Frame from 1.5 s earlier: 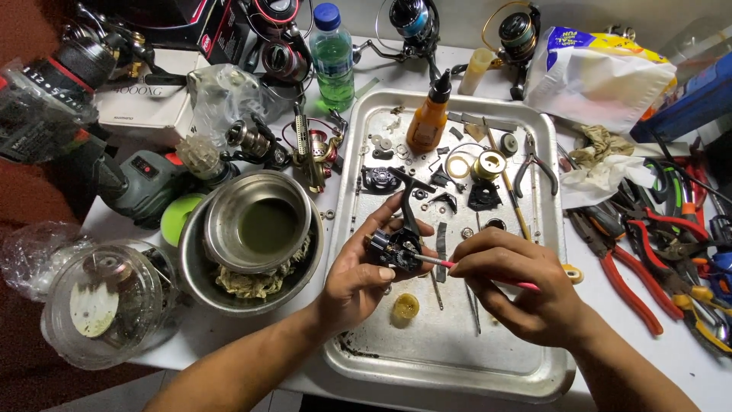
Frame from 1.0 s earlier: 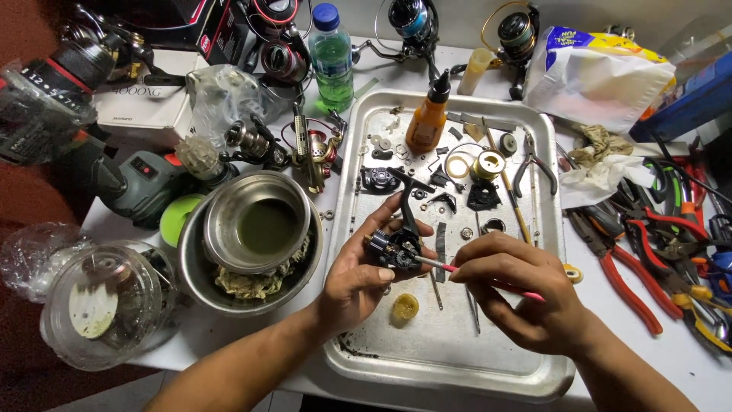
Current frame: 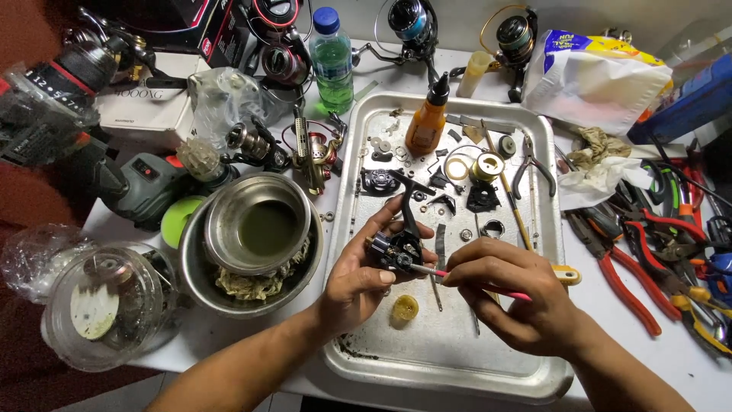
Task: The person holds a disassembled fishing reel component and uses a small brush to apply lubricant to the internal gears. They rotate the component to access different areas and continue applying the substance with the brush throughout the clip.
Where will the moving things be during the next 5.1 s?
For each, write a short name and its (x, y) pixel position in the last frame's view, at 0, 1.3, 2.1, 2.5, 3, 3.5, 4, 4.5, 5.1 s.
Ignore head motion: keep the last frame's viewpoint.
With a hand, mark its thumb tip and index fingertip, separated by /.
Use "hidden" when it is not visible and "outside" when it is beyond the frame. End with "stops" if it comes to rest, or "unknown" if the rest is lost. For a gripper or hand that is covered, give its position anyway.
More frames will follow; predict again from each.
black fishing reel body: (405, 240) (405, 243) (412, 252) stops
small pink-handled brush: (470, 282) (484, 266) (474, 247) (485, 257) (485, 268) (494, 274) (481, 278) (481, 283) (495, 275)
left hand: (389, 276)/(402, 197) (389, 280)/(406, 200) (398, 292)/(413, 206) (399, 294)/(419, 210) (397, 289)/(421, 210) (398, 289)/(419, 208) (400, 286)/(417, 208) (397, 288)/(417, 208) (401, 280)/(415, 206)
right hand: (463, 286)/(445, 282) (477, 274)/(463, 265) (469, 247)/(460, 248) (481, 259)/(468, 252) (478, 274)/(463, 261) (488, 279)/(473, 274) (469, 284)/(460, 274) (470, 287)/(460, 281) (489, 281)/(476, 273)

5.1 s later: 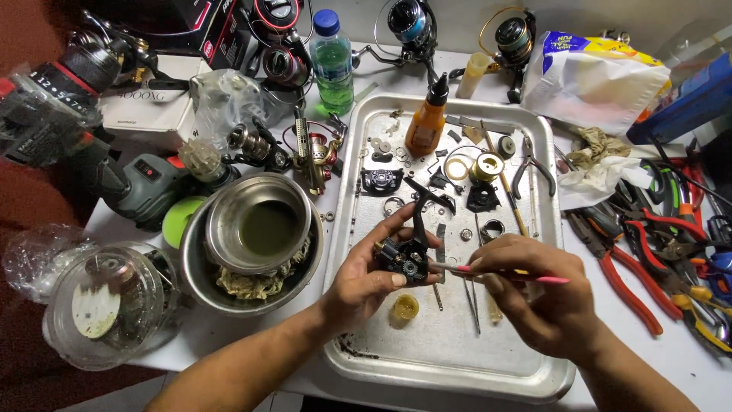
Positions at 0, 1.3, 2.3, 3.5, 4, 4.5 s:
black fishing reel body: (413, 248) (397, 237) (411, 248) (412, 249) (413, 247) (397, 233)
small pink-handled brush: (494, 272) (434, 301) (470, 268) (469, 269) (469, 276) (457, 289)
left hand: (401, 278)/(415, 204) (393, 256)/(397, 195) (395, 282)/(413, 209) (393, 287)/(414, 208) (396, 286)/(414, 207) (383, 267)/(391, 193)
right hand: (489, 278)/(476, 270) (418, 308)/(418, 304) (462, 273)/(451, 265) (458, 273)/(449, 262) (455, 281)/(447, 274) (443, 296)/(441, 292)

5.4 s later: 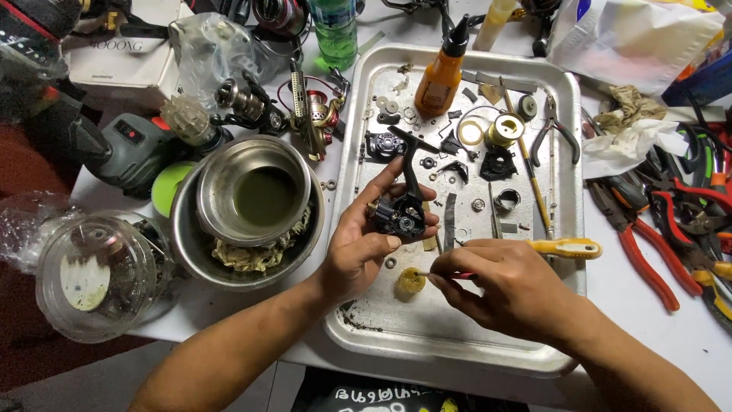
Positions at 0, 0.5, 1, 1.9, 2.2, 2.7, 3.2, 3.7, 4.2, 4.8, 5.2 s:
black fishing reel body: (407, 206) (408, 207) (409, 208) (422, 222) (421, 221) (423, 223) stops
small pink-handled brush: (454, 276) (449, 287) (451, 288) (496, 242) (497, 242) (501, 248) (493, 256) stops
left hand: (393, 241)/(402, 159) (394, 243)/(403, 158) (394, 246)/(405, 161) (405, 262)/(422, 176) (405, 262)/(424, 175) (407, 264)/(427, 175) stops
right hand: (434, 282)/(441, 276) (425, 286)/(432, 285) (426, 287)/(434, 286) (486, 240)/(473, 237) (487, 240)/(476, 237) (489, 245)/(478, 238) (475, 258)/(471, 247) (475, 262)/(469, 251) (481, 260)/(475, 250) (469, 260)/(470, 252) (478, 259)/(474, 249)

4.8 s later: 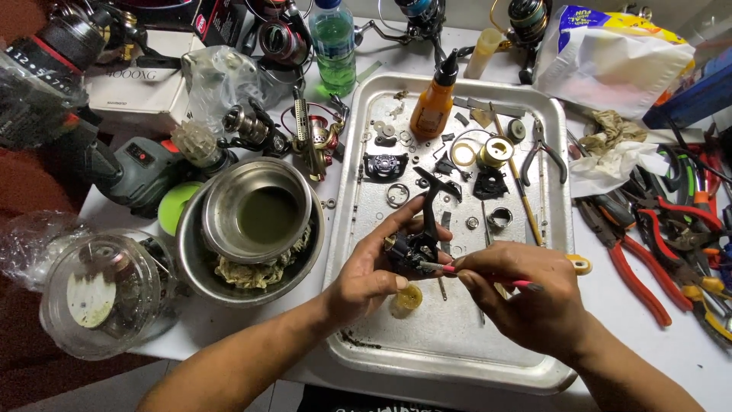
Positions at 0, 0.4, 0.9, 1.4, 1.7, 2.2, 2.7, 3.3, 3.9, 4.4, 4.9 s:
black fishing reel body: (421, 244) (421, 243) (422, 243) (422, 244) (423, 244) (407, 226) (407, 225) (410, 232) (421, 242) stops
small pink-handled brush: (479, 276) (484, 274) (483, 265) (485, 265) (482, 266) (443, 293) (435, 294) (513, 270) (491, 265) (487, 269) (481, 269)
left hand: (405, 283)/(423, 199) (403, 283)/(425, 199) (405, 284)/(424, 199) (405, 284)/(424, 199) (407, 285)/(425, 199) (392, 264)/(399, 181) (394, 266)/(402, 181) (394, 271)/(410, 187) (404, 284)/(423, 199) stops
right hand: (462, 276)/(463, 268) (471, 275)/(467, 265) (467, 265)/(469, 262) (469, 264)/(471, 263) (463, 265)/(469, 264) (414, 293)/(441, 297) (408, 292)/(441, 301) (507, 263)/(505, 262) (477, 264)/(475, 262) (472, 269)/(471, 265) (464, 269)/(466, 267)

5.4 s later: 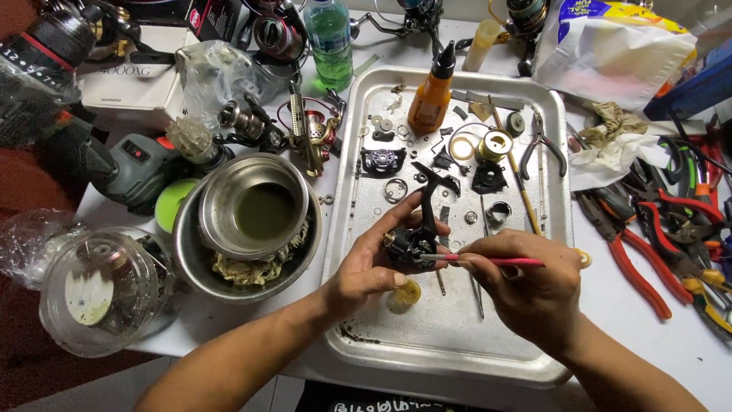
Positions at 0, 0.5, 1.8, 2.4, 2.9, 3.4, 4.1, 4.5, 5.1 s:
black fishing reel body: (420, 237) (420, 236) (403, 221) (408, 225) (418, 234) (418, 235) (419, 236) (418, 233) (399, 218)
small pink-handled brush: (483, 260) (485, 256) (432, 293) (464, 275) (481, 255) (473, 259) (475, 257) (474, 260) (436, 300)
left hand: (404, 278)/(422, 194) (404, 280)/(421, 194) (392, 260)/(397, 177) (391, 264)/(403, 179) (401, 276)/(421, 194) (402, 277)/(419, 192) (402, 278)/(419, 194) (402, 277)/(419, 194) (386, 256)/(394, 173)
right hand: (463, 258)/(466, 257) (467, 249)/(470, 253) (404, 291)/(438, 297) (452, 273)/(455, 276) (468, 254)/(464, 250) (458, 258)/(458, 256) (461, 253)/(463, 254) (460, 258)/(460, 257) (412, 297)/(424, 295)

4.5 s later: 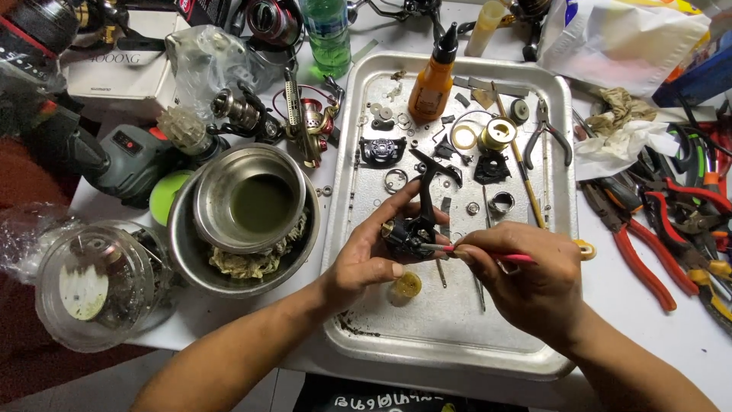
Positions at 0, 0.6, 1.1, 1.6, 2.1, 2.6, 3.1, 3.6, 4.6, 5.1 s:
black fishing reel body: (419, 225) (399, 210) (400, 211) (416, 223) (417, 224) (417, 224) (417, 224) (419, 226) (417, 225) (402, 212)
small pink-handled brush: (476, 253) (437, 294) (442, 290) (492, 248) (489, 254) (483, 258) (483, 260) (476, 256) (499, 253) (443, 289)
left hand: (402, 271)/(419, 184) (385, 249)/(393, 162) (386, 250)/(394, 165) (400, 265)/(416, 179) (399, 267)/(418, 180) (401, 267)/(418, 180) (400, 269)/(417, 179) (401, 271)/(419, 182) (399, 269)/(417, 181) (387, 253)/(395, 163)
right hand: (461, 251)/(462, 250) (412, 291)/(425, 289) (412, 290)/(427, 284) (485, 248)/(473, 245) (476, 249)/(467, 248) (467, 259)/(459, 249) (469, 260)/(458, 250) (457, 259)/(455, 249) (483, 245)/(480, 250) (412, 291)/(424, 284)

